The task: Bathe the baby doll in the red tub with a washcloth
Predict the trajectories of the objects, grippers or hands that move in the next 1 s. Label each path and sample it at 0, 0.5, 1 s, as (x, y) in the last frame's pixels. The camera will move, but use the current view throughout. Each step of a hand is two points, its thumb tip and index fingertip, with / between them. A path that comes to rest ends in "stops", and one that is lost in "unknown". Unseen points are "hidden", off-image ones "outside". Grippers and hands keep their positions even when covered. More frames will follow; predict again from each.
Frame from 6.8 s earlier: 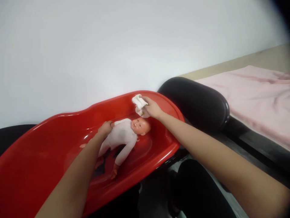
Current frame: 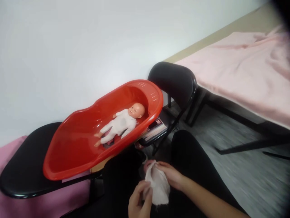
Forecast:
white washcloth: (158, 185) (156, 177) (118, 151)
left hand: (151, 188)/(149, 186) (142, 186)/(140, 182) (92, 189)/(91, 179)
right hand: (155, 165)/(152, 165) (161, 154)/(159, 161) (133, 120)/(129, 118)

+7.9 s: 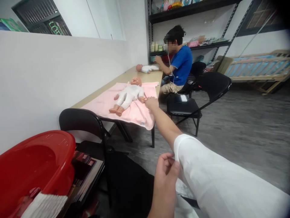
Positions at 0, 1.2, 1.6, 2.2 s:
left hand: (179, 160)/(176, 159) (175, 133)/(172, 136) (167, 142)/(166, 144) (200, 190)/(195, 172)

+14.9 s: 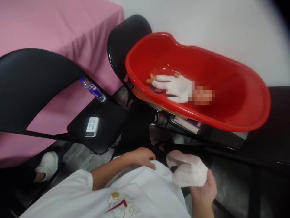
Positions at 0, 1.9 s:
white washcloth: (188, 170) (166, 155)
left hand: (154, 170)/(154, 164) (135, 152)/(133, 153)
right hand: (208, 170)/(199, 162) (161, 172)/(153, 173)

